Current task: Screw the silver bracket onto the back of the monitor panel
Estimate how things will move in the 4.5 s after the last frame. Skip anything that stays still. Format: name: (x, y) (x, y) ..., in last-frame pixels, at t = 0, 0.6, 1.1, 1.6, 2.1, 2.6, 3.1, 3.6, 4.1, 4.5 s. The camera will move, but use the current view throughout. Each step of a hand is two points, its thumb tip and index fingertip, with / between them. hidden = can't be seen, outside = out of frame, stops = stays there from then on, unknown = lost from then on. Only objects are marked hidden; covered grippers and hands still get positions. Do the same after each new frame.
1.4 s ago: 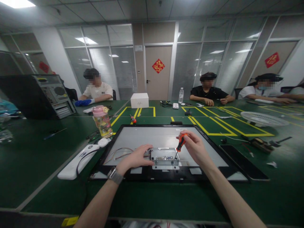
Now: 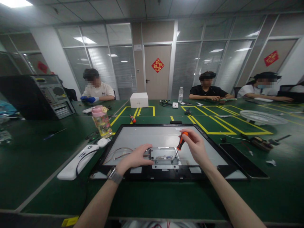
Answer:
orange and black screwdriver: (180, 145) (178, 144) (179, 144) (180, 144) (180, 142) (170, 146) (170, 146) (159, 149) (159, 148) (162, 146)
right hand: (182, 135)/(180, 132) (182, 135)/(178, 130) (184, 134)/(179, 129) (185, 133)/(179, 130) (183, 133)/(182, 128) (174, 138)/(174, 135) (173, 139)/(173, 136) (160, 144)/(153, 138) (157, 141)/(154, 136) (166, 137)/(160, 134)

